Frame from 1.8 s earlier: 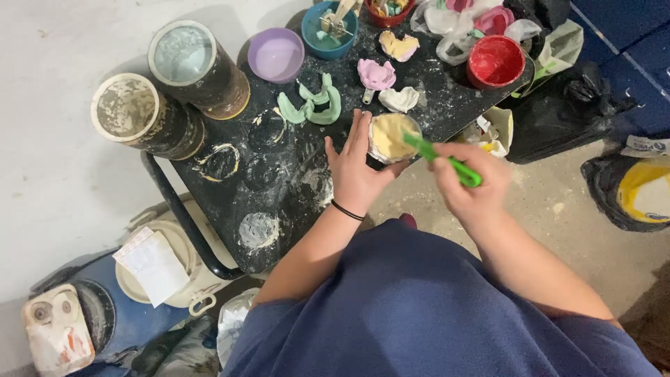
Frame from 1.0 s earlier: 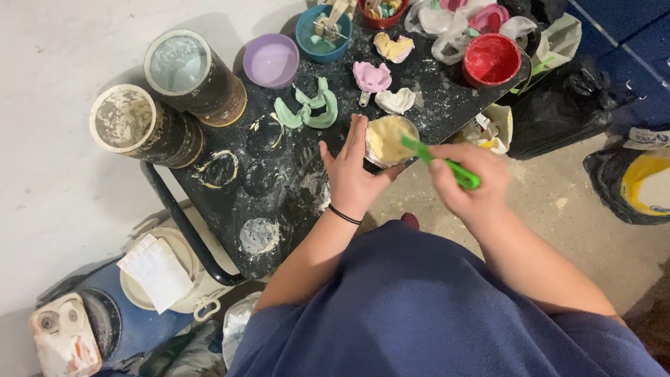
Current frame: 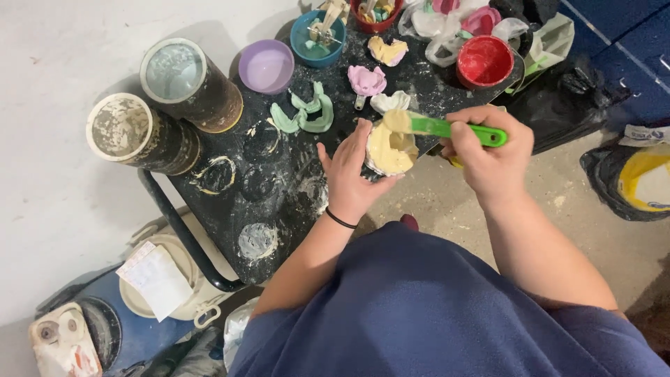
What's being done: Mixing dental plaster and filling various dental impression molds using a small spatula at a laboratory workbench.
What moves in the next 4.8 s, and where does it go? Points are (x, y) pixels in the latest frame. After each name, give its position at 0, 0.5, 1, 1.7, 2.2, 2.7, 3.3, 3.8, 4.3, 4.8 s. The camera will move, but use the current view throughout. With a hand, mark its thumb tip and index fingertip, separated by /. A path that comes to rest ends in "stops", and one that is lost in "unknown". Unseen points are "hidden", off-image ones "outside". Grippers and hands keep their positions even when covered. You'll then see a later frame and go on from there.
green-handled spatula: (444, 129) (440, 137) (438, 161) (412, 146) stops
white dental impression mold: (388, 153) (390, 154) (382, 152) (373, 108) (425, 71) stops
white dental impression mold: (390, 101) (390, 101) (390, 101) (390, 101) (390, 101) (390, 101) (391, 104) (413, 75) (404, 96) (384, 120)
left hand: (400, 171)/(363, 121) (403, 173)/(367, 123) (398, 172)/(362, 120) (390, 128)/(359, 79) (434, 87)/(425, 51) (396, 69)/(391, 33) (380, 99)/(374, 97) (415, 94)/(391, 45) (427, 119)/(391, 55) (403, 134)/(370, 83)
right hand: (456, 125)/(451, 119) (451, 134)/(447, 130) (445, 165)/(445, 155) (436, 143)/(440, 131) (502, 138)/(498, 132) (490, 135)/(485, 133) (407, 93)/(409, 103) (431, 74)/(436, 75) (437, 99)/(425, 102) (424, 120)/(406, 117)

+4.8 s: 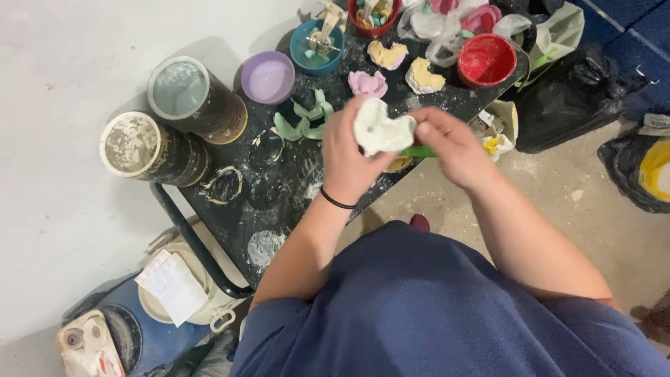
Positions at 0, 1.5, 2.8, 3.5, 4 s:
green-handled spatula: (412, 152) (428, 145) (419, 172) (403, 148) (404, 142)
white dental impression mold: (381, 128) (349, 166) (365, 156) (316, 156) (356, 171)
left hand: (400, 142)/(364, 94) (369, 179)/(327, 144) (379, 167)/(342, 135) (339, 162)/(293, 143) (376, 187)/(337, 154)
right hand: (419, 128)/(402, 125) (447, 144)/(436, 141) (422, 180)/(422, 172) (398, 151)/(400, 143) (402, 140)/(403, 136)

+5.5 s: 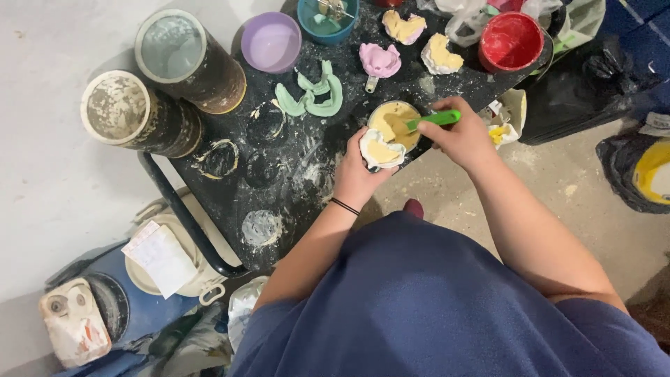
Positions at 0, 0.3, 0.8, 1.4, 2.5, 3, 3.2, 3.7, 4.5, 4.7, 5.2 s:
right hand: (419, 124)/(438, 112) (423, 145)/(435, 146) (408, 156)/(403, 164) (405, 157)/(401, 167) (434, 107)/(431, 111) stops

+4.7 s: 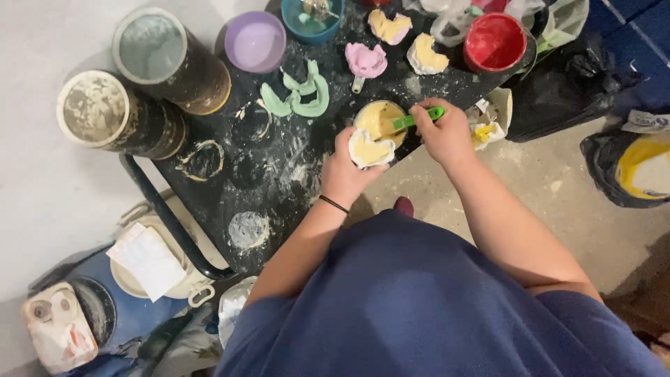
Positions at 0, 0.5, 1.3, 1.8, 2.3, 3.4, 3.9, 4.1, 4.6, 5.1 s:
green-handled spatula: (408, 120) (407, 122) (411, 120) (409, 120) (410, 120) (410, 120) (407, 123) (414, 123) (404, 140) (424, 128)
white dental impression mold: (370, 150) (372, 154) (374, 151) (373, 150) (374, 151) (370, 149) (370, 150) (359, 150) (347, 141) (355, 147)
left hand: (384, 166)/(351, 130) (387, 168)/(354, 132) (388, 166)/(355, 130) (386, 163)/(353, 130) (388, 166)/(356, 130) (383, 166)/(351, 129) (383, 164)/(351, 129) (375, 169)/(340, 127) (364, 155)/(344, 127) (371, 167)/(335, 119)
right hand: (419, 109)/(417, 111) (418, 111)/(414, 113) (421, 112)/(422, 112) (419, 110)/(416, 113) (419, 110)/(417, 113) (420, 108)/(418, 109) (417, 113)/(414, 114) (415, 125)/(416, 115) (415, 140)/(412, 132) (447, 127)/(440, 119)

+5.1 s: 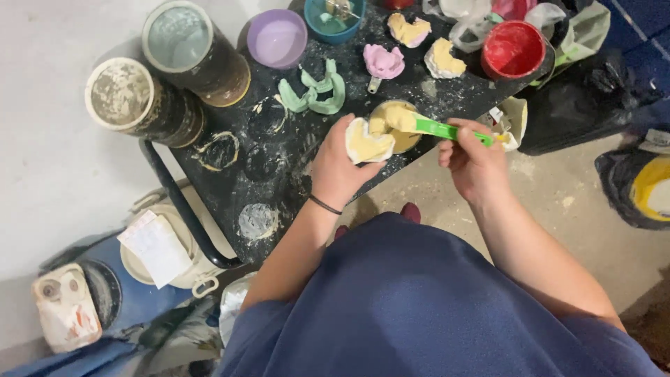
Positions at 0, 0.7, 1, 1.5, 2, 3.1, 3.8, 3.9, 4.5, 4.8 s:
green-handled spatula: (438, 129) (406, 160) (416, 153) (420, 144) (429, 134) (433, 144) (454, 119) (435, 122) (422, 144) (426, 140)
white dental impression mold: (367, 143) (380, 141) (378, 143) (380, 142) (382, 142) (381, 142) (361, 133) (357, 133) (367, 136) (358, 135)
left hand: (382, 164)/(349, 114) (403, 158)/(363, 118) (400, 158)/(362, 117) (401, 159)/(364, 118) (396, 163)/(364, 117) (397, 162)/(364, 113) (379, 152)/(340, 109) (374, 151)/(334, 112) (384, 152)/(360, 125) (377, 154)/(346, 117)
right hand: (461, 128)/(453, 120) (406, 165)/(405, 158) (416, 155)/(414, 149) (421, 143)/(421, 140) (438, 128)/(434, 129) (442, 144)/(440, 139) (466, 121)/(464, 112) (440, 121)/(437, 115) (436, 140)/(429, 138) (448, 137)/(434, 137)

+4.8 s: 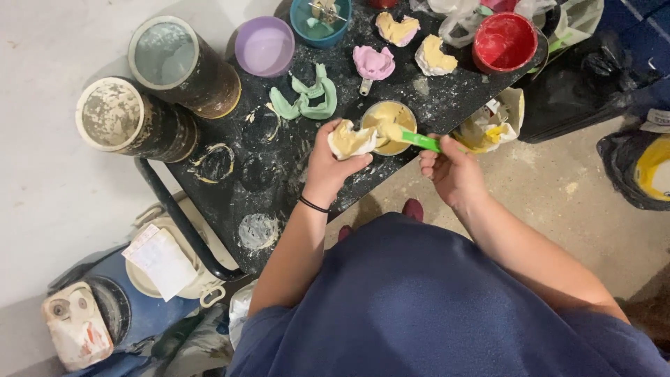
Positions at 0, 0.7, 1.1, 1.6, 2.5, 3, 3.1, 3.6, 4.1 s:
green-handled spatula: (421, 140) (432, 159) (435, 158) (446, 154) (433, 155) (453, 125) (441, 124) (407, 148) (412, 152)
white dental impression mold: (352, 140) (373, 144) (374, 144) (371, 143) (374, 142) (357, 136) (332, 128) (359, 134) (350, 136)
left hand: (371, 159)/(339, 123) (386, 165)/(356, 112) (389, 166)/(357, 114) (386, 164)/(354, 113) (390, 162)/(358, 111) (375, 156)/(337, 111) (353, 144)/(310, 103) (377, 149)/(345, 118) (371, 152)/(339, 124)
right hand: (443, 136)/(429, 136) (430, 174)/(432, 159) (442, 172)/(443, 158) (453, 167)/(458, 154) (436, 167)/(440, 154) (459, 130)/(462, 117) (459, 124)/(450, 118) (403, 150)/(405, 142) (436, 148)/(421, 147)

